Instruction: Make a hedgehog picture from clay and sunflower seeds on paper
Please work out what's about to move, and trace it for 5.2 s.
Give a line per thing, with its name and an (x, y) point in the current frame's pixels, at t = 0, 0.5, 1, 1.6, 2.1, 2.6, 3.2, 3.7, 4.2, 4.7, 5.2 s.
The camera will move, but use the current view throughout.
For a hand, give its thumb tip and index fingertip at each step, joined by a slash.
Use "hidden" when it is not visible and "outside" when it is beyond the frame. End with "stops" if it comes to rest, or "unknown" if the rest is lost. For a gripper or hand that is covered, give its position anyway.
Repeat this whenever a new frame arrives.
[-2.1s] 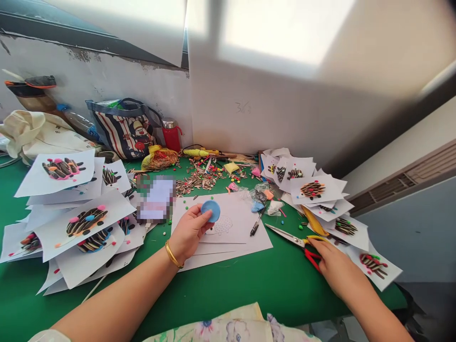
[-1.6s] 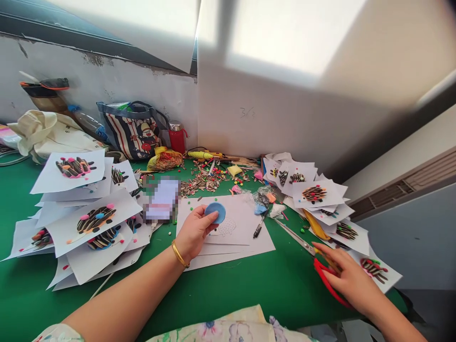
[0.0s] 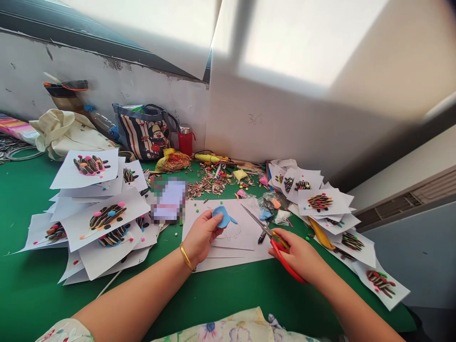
flat blue clay disc: (222, 217) (222, 215) (231, 225) (234, 221) (219, 206) (221, 209) (231, 217) (233, 224) (236, 223) (234, 224) (233, 225)
scissors with red and yellow handles: (274, 241) (306, 254) stops
small blue clay sliver: (234, 221) (234, 220) hidden hidden (235, 219) (237, 215) (243, 214) (250, 212) stops
left hand: (226, 213)/(223, 214) (226, 215)/(221, 209) (235, 223)/(230, 218) (238, 225)/(235, 225) (220, 206)/(218, 208) (221, 207)/(221, 209) (231, 215)/(230, 218) (237, 225)/(233, 226) (230, 218)/(228, 214) (232, 219)/(230, 219) (231, 217)/(231, 218)
right hand: (271, 249)/(271, 233) (310, 262)/(301, 244) (254, 237)/(248, 233) (237, 224)/(235, 223) (241, 218)/(237, 214) (242, 216)/(240, 217) (238, 222)/(234, 218) (237, 227)/(235, 233) (240, 222)/(241, 233) (239, 225)/(238, 234) (238, 225)/(236, 231)

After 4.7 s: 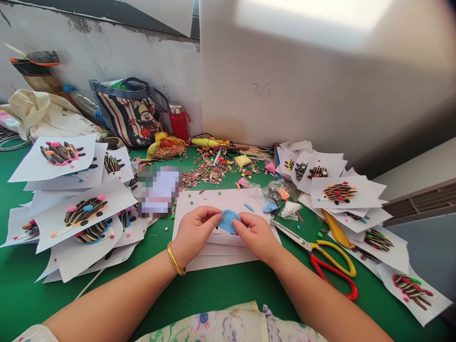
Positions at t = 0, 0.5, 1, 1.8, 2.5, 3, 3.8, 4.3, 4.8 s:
left hand: (225, 215)/(224, 215) (224, 213)/(225, 213) (227, 222)/(225, 212) (216, 214)/(220, 204) (223, 225)/(225, 218) (227, 229)/(227, 218) (228, 230)/(229, 218) (228, 231)/(233, 218) (228, 237)/(235, 224)
right hand: (234, 222)/(234, 232) (233, 222)/(231, 228) (234, 220)/(229, 217) (239, 215)/(235, 214) (234, 220)/(229, 219) (236, 218)/(229, 215) (246, 220)/(236, 215) stops

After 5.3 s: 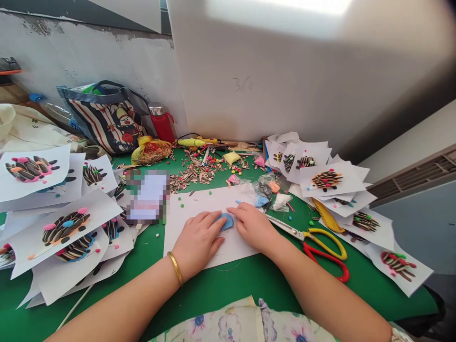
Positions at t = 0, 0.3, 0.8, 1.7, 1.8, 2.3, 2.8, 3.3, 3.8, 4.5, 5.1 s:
right hand: (238, 220)/(226, 210) (240, 221)/(226, 214) (243, 225)/(227, 218) (229, 226)/(238, 225) (230, 226)/(238, 225) (230, 223)/(237, 223) (239, 248)/(229, 223) (235, 245)/(228, 219) (233, 239)/(228, 217) (232, 231)/(225, 215) (235, 223)/(224, 211)

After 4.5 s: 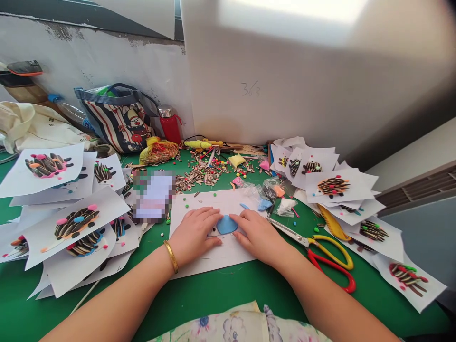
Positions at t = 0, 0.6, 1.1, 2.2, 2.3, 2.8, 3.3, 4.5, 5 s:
right hand: (236, 233)/(230, 217) (239, 226)/(228, 213) (238, 226)/(227, 213) (227, 234)/(218, 223) (226, 234)/(217, 224) (226, 235)/(216, 227) (225, 233)/(216, 223) (229, 240)/(219, 236) (231, 241)/(221, 238)

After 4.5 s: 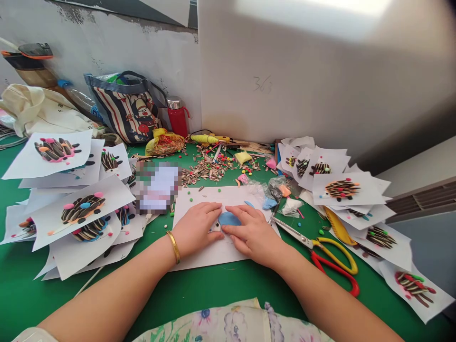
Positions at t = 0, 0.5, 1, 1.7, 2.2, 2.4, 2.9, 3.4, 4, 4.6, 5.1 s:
right hand: (233, 236)/(222, 231) (234, 237)/(224, 233) (233, 239)/(223, 236) (235, 238)/(222, 232) (240, 227)/(230, 219) (240, 233)/(229, 228) (239, 238)/(227, 232) (246, 235)/(234, 231) (249, 229)/(238, 226) (233, 243)/(224, 225) (225, 239)/(220, 222)

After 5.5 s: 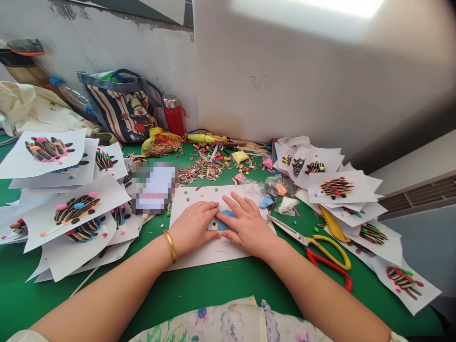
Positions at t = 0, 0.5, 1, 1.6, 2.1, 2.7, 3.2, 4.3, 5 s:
right hand: (221, 233)/(217, 216) (224, 228)/(219, 212) (237, 220)/(227, 210) (239, 220)/(230, 211) (233, 218)/(233, 201) (222, 226)/(224, 201) (231, 223)/(234, 197) (253, 203)/(248, 197) (259, 197)/(252, 194)

